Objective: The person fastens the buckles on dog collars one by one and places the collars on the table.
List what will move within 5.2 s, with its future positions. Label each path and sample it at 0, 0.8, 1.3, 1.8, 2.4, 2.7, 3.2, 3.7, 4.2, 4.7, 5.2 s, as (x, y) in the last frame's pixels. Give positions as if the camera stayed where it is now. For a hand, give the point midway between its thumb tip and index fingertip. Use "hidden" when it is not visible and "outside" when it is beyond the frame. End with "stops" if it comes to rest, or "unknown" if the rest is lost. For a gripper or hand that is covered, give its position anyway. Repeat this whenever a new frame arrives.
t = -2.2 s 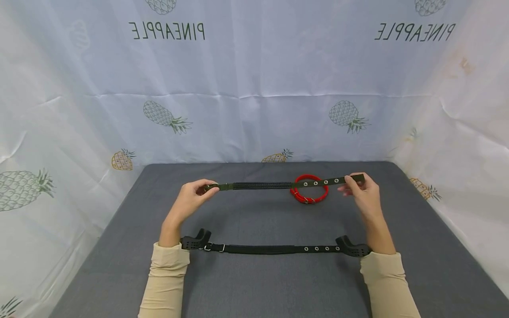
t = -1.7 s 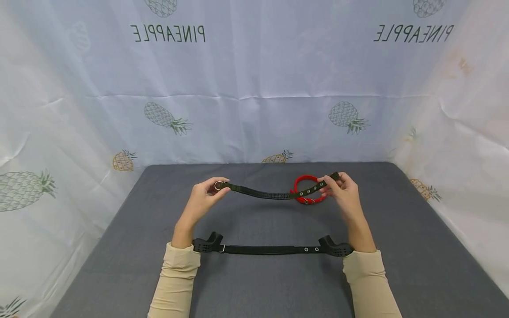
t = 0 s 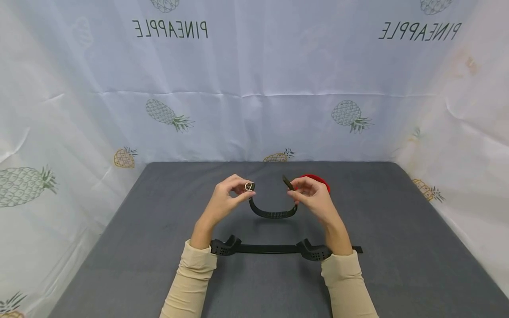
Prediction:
olive green dog collar: (274, 215) (275, 229) (276, 219) (276, 217) (275, 223) stops
left hand: (253, 194) (262, 184) (267, 190) (270, 194) (273, 203) (269, 206) (272, 197) (267, 192) (270, 198) (270, 196) (267, 194)
right hand: (290, 192) (285, 190) (284, 192) (282, 196) (277, 196) (272, 194) stops

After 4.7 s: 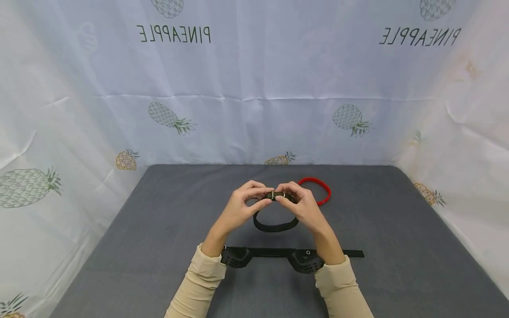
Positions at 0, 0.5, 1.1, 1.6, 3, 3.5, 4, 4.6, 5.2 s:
left hand: (272, 198) (268, 197) (269, 199) (268, 200) (251, 182) (267, 195) (271, 193) stops

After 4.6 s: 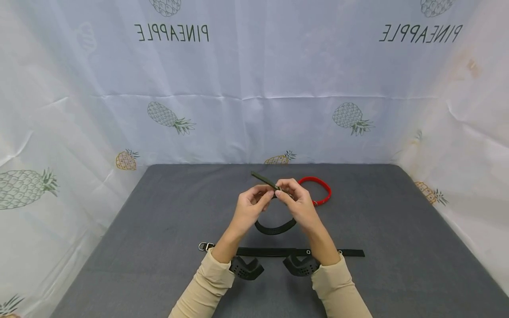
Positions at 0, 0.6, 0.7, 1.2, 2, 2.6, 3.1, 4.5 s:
olive green dog collar: (274, 231) (270, 227) (270, 226) (269, 225) (269, 224) (272, 218) (272, 220) (268, 209)
right hand: (275, 190) (275, 193) (275, 194) (276, 193) (280, 191) (292, 185) (284, 187) (280, 198)

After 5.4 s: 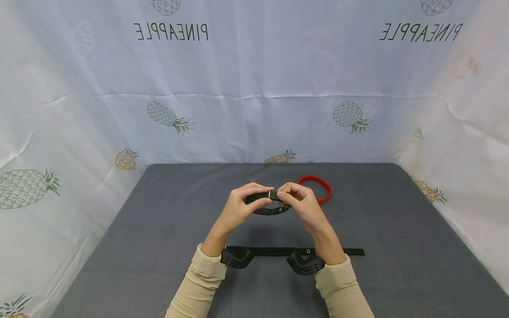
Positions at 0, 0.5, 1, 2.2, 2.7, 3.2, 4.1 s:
olive green dog collar: (268, 212) (266, 215) (266, 214) (261, 213) (258, 211) (261, 207) (264, 186)
left hand: (272, 198) (267, 195) (269, 197) (256, 185) (252, 184) (248, 185) (225, 181)
right hand: (280, 199) (280, 195) (279, 199) (280, 199) (276, 197) (278, 196) (274, 189)

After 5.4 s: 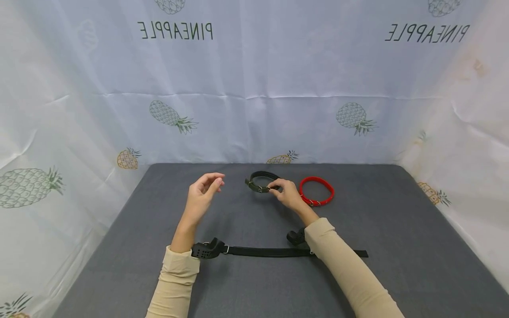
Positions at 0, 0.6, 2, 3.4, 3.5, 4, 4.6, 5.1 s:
left hand: (221, 179) (221, 179) (221, 179) (216, 214) (215, 219) (215, 236) (217, 247) (216, 252)
right hand: (268, 191) (270, 194) (267, 196) (341, 224) (347, 229) (356, 244) (357, 254) (358, 258)

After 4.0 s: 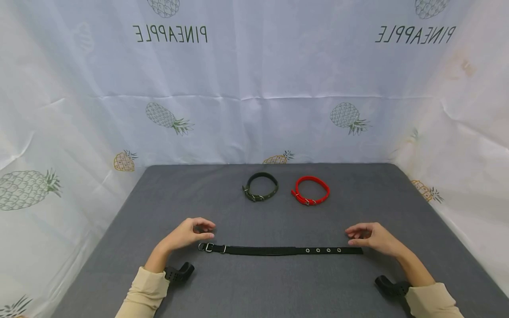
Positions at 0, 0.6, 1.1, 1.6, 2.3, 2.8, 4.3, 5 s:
black dog collar: (280, 251) (280, 251) (280, 251) (277, 242) (276, 208) (276, 192) (272, 198) (268, 216)
left hand: (212, 235) (214, 246) (212, 252) (211, 242) (208, 218) (212, 205) (242, 180) (253, 180)
right hand: (350, 241) (352, 251) (352, 254) (349, 245) (350, 214) (345, 197) (301, 176) (286, 186)

